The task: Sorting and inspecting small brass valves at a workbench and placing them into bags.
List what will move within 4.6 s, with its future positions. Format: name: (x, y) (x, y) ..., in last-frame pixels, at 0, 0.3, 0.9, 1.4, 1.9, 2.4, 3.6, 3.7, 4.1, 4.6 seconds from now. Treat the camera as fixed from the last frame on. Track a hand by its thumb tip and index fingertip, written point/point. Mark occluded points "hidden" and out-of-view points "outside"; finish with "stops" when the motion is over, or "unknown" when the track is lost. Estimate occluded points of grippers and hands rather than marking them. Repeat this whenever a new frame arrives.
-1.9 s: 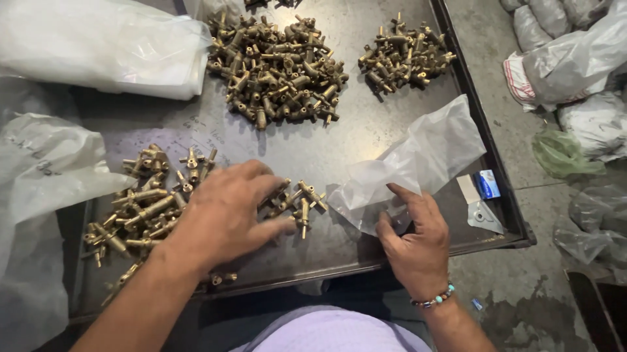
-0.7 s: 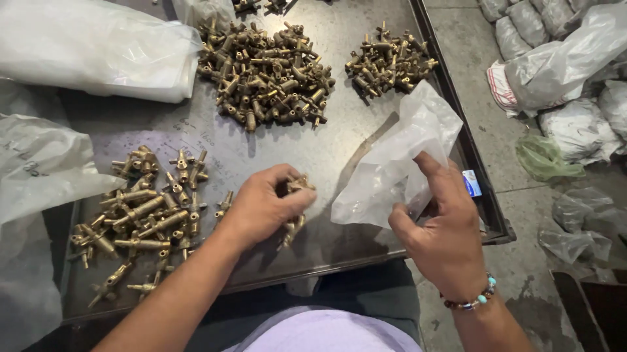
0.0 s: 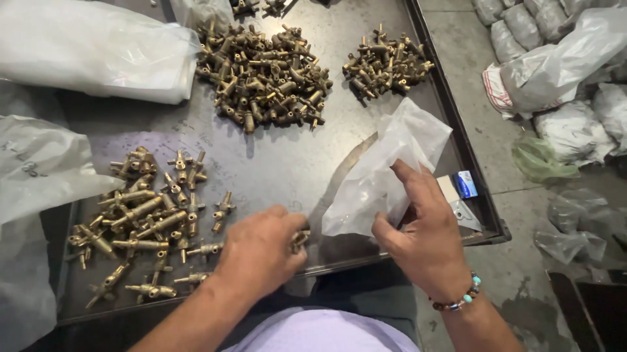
clear plastic bag: (387, 171) (387, 155) (452, 121) (406, 158) (405, 158) (402, 158) (407, 151) (406, 148) (405, 139) (417, 117)
handful of brass valves: (298, 240) (339, 201) (385, 152) hidden hidden hidden hidden hidden hidden hidden
handful of brass valves: hidden hidden hidden (218, 241) (271, 232) (269, 233) (306, 211) (311, 210) (307, 212) (371, 150)
left hand: (299, 249)/(301, 229) (361, 209)/(358, 188) (375, 159)/(377, 117) (205, 261)/(208, 202) (236, 232)/(234, 196) (247, 246)/(246, 208) (312, 244)/(324, 205) (316, 232)/(328, 206) (316, 221)/(319, 209) (394, 150)/(384, 139)
right hand: (379, 216)/(394, 160) (369, 234)/(379, 160) (429, 171)/(474, 97) (376, 225)/(396, 192) (373, 222)/(397, 184) (373, 222)/(396, 181) (386, 216)/(413, 162) (386, 215)/(415, 158) (383, 209)/(413, 154) (385, 213)/(402, 146)

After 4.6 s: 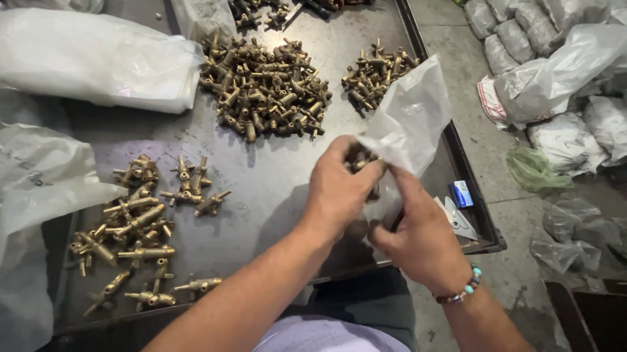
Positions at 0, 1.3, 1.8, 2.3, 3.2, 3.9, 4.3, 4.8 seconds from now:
clear plastic bag: (404, 132) (408, 142) (409, 152) (470, 128) (391, 171) (386, 167) stops
handful of brass valves: (361, 164) (366, 193) (374, 197) hidden hidden hidden hidden hidden
left hand: (382, 164)/(373, 154) (357, 212)/(345, 193) (358, 177)/(354, 173) (420, 97)/(412, 93) (238, 221)/(232, 171) (240, 265)/(228, 242) (229, 249)/(218, 225) (291, 268)/(252, 184)
right hand: (376, 226)/(390, 160) (379, 220)/(401, 162) (394, 206)/(406, 163) (518, 146)/(525, 91) (388, 221)/(409, 175) (381, 221)/(403, 173) stops

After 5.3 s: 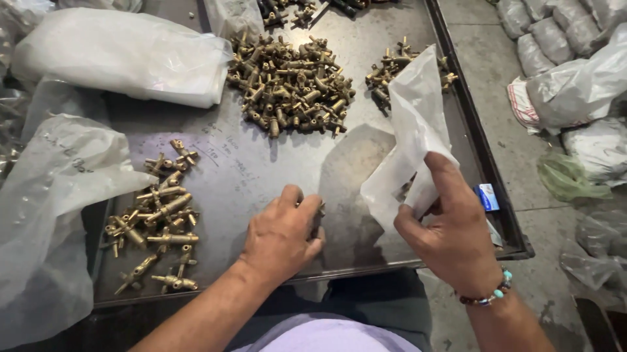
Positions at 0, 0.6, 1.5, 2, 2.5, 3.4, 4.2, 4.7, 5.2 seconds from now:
clear plastic bag: (411, 147) (419, 125) (404, 163) (407, 163) (407, 161) (417, 158) (408, 151) (404, 149) (411, 149)
handful of brass valves: (312, 213) (395, 190) hidden hidden hidden hidden hidden hidden hidden
handful of brass valves: hidden hidden hidden (257, 230) (269, 242) (288, 229) (311, 236) (318, 226) (360, 242)
left hand: (319, 236)/(315, 208) (414, 205)/(415, 183) (189, 263)/(170, 212) (254, 264)/(241, 195) (235, 269)/(213, 201) (295, 259)/(274, 184) (323, 251)/(318, 216) (312, 236)/(309, 221) (369, 244)/(373, 218)
right hand: (403, 208)/(426, 155) (424, 227)/(413, 151) (396, 229)/(422, 179) (399, 226)/(423, 179) (398, 226)/(420, 177) (424, 224)/(445, 169) (401, 226)/(428, 162) (400, 224)/(433, 154) (405, 219)/(435, 152)

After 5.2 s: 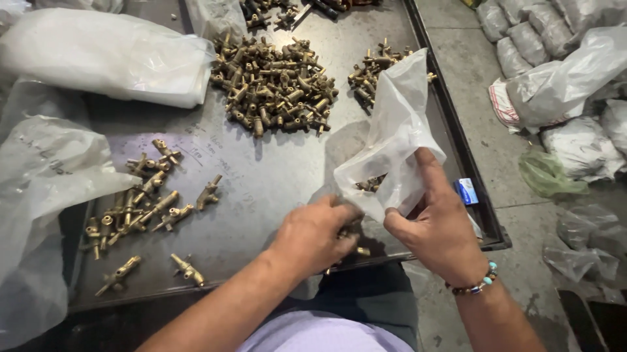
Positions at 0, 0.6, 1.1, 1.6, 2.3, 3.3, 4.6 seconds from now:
clear plastic bag: (392, 145) (393, 143) (395, 142) (408, 118) (416, 114) (379, 156) (380, 154)
handful of brass valves: (345, 238) (332, 232) (329, 223) (401, 143) hidden hidden hidden
left hand: (354, 239)/(357, 214) (349, 231)/(347, 209) (340, 232)/(341, 205) (411, 134)/(399, 109) (374, 183)/(377, 163) (215, 213)/(206, 171) (229, 211)/(224, 187)
right hand: (388, 212)/(415, 148) (391, 212)/(417, 149) (391, 213)/(421, 149) (399, 206)/(422, 137) (436, 147)/(448, 77) (369, 218)/(381, 174) (370, 219)/(384, 172)

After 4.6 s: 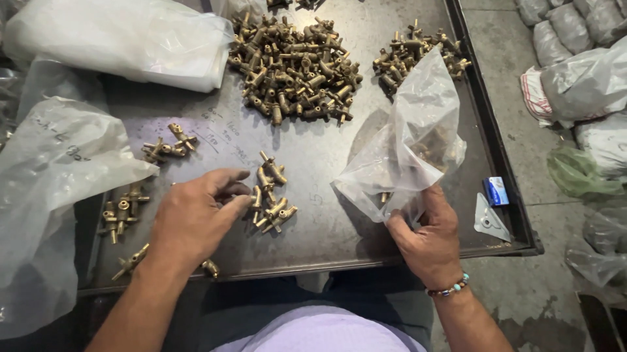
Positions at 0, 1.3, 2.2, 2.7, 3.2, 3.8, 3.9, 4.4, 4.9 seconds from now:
clear plastic bag: (407, 145) (419, 108) (401, 144) (406, 145) (408, 143) (407, 144) (406, 144) (402, 150) (405, 144)
handful of brass valves: (269, 196) (412, 146) hidden hidden hidden hidden hidden hidden hidden
handful of brass valves: (122, 215) (122, 215) (118, 214) (185, 224) (229, 222) (228, 214) (229, 213) (269, 188) (292, 183)
left hand: (247, 199)/(242, 172) (440, 165)/(428, 137) (128, 251)/(114, 190) (186, 244)/(184, 195) (194, 262)/(190, 216) (236, 250)/(200, 204) (230, 241)/(198, 200) (280, 211)/(278, 166) (322, 199)/(304, 134)
right hand: (392, 213)/(410, 164) (419, 203)/(426, 131) (398, 206)/(439, 155) (399, 208)/(439, 156) (399, 205)/(440, 154) (398, 204)/(438, 153) (397, 204)/(437, 152) (410, 202)/(433, 146) (409, 201)/(433, 149)

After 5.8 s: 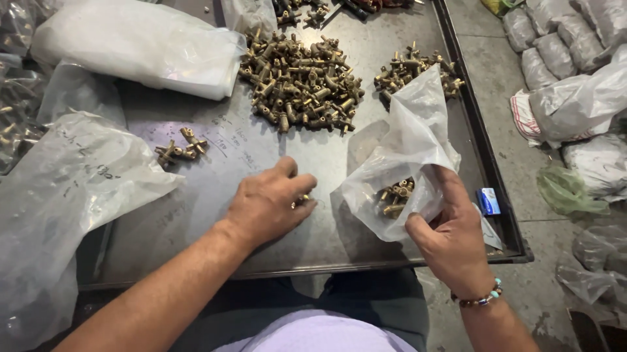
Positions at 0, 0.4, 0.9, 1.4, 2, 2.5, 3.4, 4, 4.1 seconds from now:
clear plastic bag: (405, 161) (403, 161) (405, 160) (405, 160) (423, 150) (409, 156) (398, 166) stops
handful of brass valves: (299, 199) (297, 189) (269, 219) (290, 200) (398, 186) hidden hidden hidden hidden
handful of brass valves: (181, 148) (181, 148) (181, 148) (181, 148) (181, 148) (229, 170) (311, 209) (154, 206) (135, 189)
plastic bag with handwriting: (67, 196) (67, 196) (67, 196) (67, 196) (67, 196) (67, 196) (67, 196) (22, 214) (16, 200)
left hand: (312, 205)/(309, 187) (306, 196)/(305, 171) (288, 231)/(276, 197) (309, 216)/(306, 196) (386, 219)/(387, 198) (240, 146)/(239, 114) (308, 223)/(318, 201) (176, 205)/(155, 187) (157, 190)/(130, 171)
right hand: (411, 216)/(427, 162) (409, 215)/(425, 160) (408, 213)/(425, 160) (408, 216)/(424, 158) (440, 201)/(444, 144) (420, 208)/(435, 150) (399, 222)/(411, 163) stops

